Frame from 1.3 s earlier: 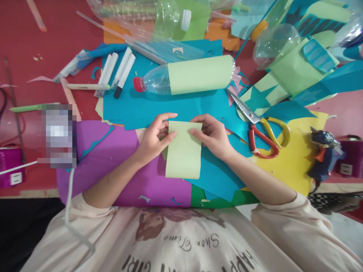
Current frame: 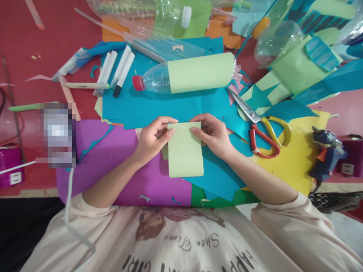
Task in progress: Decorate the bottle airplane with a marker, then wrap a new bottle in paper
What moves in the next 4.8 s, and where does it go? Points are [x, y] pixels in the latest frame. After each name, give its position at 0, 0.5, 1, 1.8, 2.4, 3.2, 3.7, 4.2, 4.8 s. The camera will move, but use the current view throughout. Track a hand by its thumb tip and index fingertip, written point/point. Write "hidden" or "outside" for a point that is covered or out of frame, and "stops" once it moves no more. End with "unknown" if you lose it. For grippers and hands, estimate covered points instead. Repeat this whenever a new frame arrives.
light green paper strip: [185, 150] [186, 150] [186, 151] [186, 151] [186, 151] [186, 151] [186, 152] [184, 156] [192, 129]
left hand: [177, 130]/[176, 124] [176, 130]/[177, 124] [177, 130]/[177, 125] [177, 129]/[176, 126] [177, 130]/[179, 124] [176, 129]/[179, 125] [176, 130]/[181, 124] [178, 133]/[184, 130] [179, 141]/[181, 113]
right hand: [188, 128]/[190, 124] [188, 128]/[190, 125] [188, 127]/[190, 126] [190, 127]/[190, 127] [190, 127]/[190, 127] [189, 127]/[190, 127] [189, 128]/[190, 128] [189, 132]/[189, 133] [215, 110]/[216, 118]

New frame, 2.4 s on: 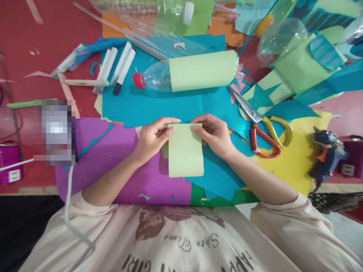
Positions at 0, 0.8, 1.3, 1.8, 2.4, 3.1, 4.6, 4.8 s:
light green paper strip: [186, 150] [186, 151] [187, 151] [184, 155] [192, 128] [184, 111] [188, 107] [188, 106]
left hand: [178, 128]/[180, 123] [177, 128]/[180, 124] [177, 129]/[181, 123] [179, 132]/[184, 129] [179, 140]/[182, 112] [157, 110]/[141, 94] [158, 111]/[158, 106] [158, 113]/[158, 105]
right hand: [191, 125]/[191, 126] [190, 126]/[191, 126] [190, 127]/[191, 127] [190, 131]/[189, 132] [216, 109]/[217, 117] [216, 106]/[215, 115] [219, 103]/[219, 112] [221, 103]/[219, 112]

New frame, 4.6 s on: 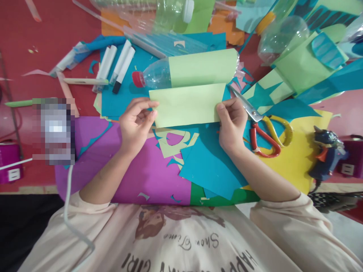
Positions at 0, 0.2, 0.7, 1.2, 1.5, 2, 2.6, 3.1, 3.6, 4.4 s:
light green paper strip: [188, 106] [188, 105] [188, 106] [190, 102] [190, 102] [190, 103] [192, 103] [193, 103] [192, 111] [193, 135]
left hand: [158, 110]/[158, 105] [158, 112]/[158, 104] [159, 116]/[155, 98] [163, 115]/[161, 109] [161, 115]/[162, 107] [161, 121]/[157, 98] [166, 127]/[159, 96] [169, 127]/[163, 95] [147, 115]/[148, 88] [184, 155]/[194, 146]
right hand: [219, 102]/[219, 111] [221, 102]/[219, 111] [220, 102]/[220, 111] [222, 101]/[221, 109] [222, 100]/[221, 109] [223, 100]/[220, 107] [223, 99]/[220, 105] [224, 99]/[222, 105] [223, 97]/[218, 100] [202, 110]/[200, 115]

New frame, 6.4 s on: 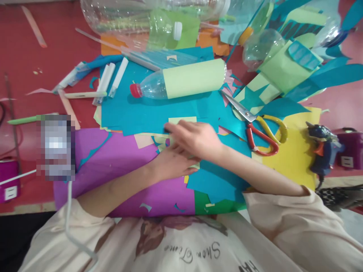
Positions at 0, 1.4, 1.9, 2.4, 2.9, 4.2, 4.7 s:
white marker with black tip: hidden [233, 101] [277, 74] [210, 134] [201, 143] stops
black marker cap: [168, 127] [203, 112] stops
left hand: [198, 164]/[204, 153] [195, 187]/[213, 173] [195, 184]/[209, 171] [197, 198]/[210, 175] stops
right hand: [172, 136]/[164, 132] [230, 104]/[239, 76] [243, 96]/[238, 90] [194, 130]/[188, 132] [184, 143]/[184, 143] [186, 142]/[186, 143] [186, 141]/[186, 143]

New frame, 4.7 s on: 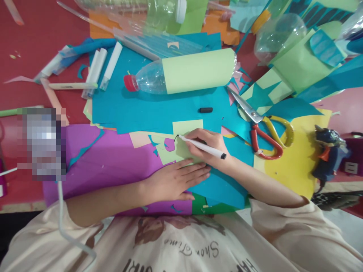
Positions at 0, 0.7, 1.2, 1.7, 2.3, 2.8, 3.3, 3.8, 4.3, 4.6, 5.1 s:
white marker with black tip: [203, 147] [208, 143] [212, 139] [228, 126] [230, 126] [233, 123] [231, 123] [230, 125] [248, 123] [220, 118] [210, 149]
black marker cap: [205, 110] [205, 110] [205, 110] [205, 110] [205, 110] [205, 110] [205, 110] [205, 110] [205, 110] [205, 110] [184, 141]
left hand: [194, 198]/[208, 175] [194, 197]/[208, 175] [194, 197]/[208, 176] [194, 197]/[208, 175] [194, 196]/[208, 175] [194, 197]/[208, 175] [194, 197]/[208, 175] [194, 197]/[208, 175] [194, 197]/[207, 175] [195, 200]/[207, 173] [184, 150]/[181, 137]
right hand: [186, 142]/[185, 143] [189, 137]/[189, 139] [194, 134]/[194, 136] [206, 120]/[209, 129] [206, 120]/[212, 132] [209, 118]/[218, 131] [211, 121]/[220, 133] [211, 124]/[223, 134] [231, 106]/[214, 112] [209, 112]/[207, 103] [190, 143]/[189, 135]

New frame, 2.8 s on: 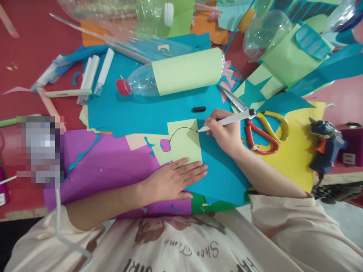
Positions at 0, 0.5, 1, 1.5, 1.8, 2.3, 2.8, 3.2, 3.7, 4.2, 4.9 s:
light green paper strip: [184, 144] [184, 144] [184, 144] [184, 144] [184, 144] [184, 144] [184, 144] [184, 144] [184, 144] [184, 144] [184, 152]
white marker with black tip: [227, 121] [225, 121] [224, 123] [241, 120] [215, 117] [205, 148] [211, 136] [204, 139] [201, 138] [178, 131] [133, 100]
black marker cap: [199, 110] [199, 110] [199, 110] [199, 110] [198, 110] [179, 141] [173, 135] [176, 140] [175, 142] [150, 129] [110, 98]
left hand: [193, 196]/[206, 174] [193, 196]/[206, 174] [193, 196]/[206, 174] [193, 196]/[206, 174] [195, 199]/[205, 171] [179, 150]/[175, 137] [172, 138]/[168, 135] [175, 144]/[173, 140] [176, 146]/[173, 145] [156, 128]/[159, 129] [168, 139]/[172, 138]
right hand: [203, 117]/[212, 130] [205, 120]/[214, 131] [205, 123]/[217, 132] [221, 104]/[206, 111] [203, 111]/[200, 103] [185, 142]/[182, 135] [201, 130]/[194, 132] [192, 139]/[191, 140] [189, 140]/[192, 142] [186, 143]/[184, 132] [194, 131]/[195, 128]

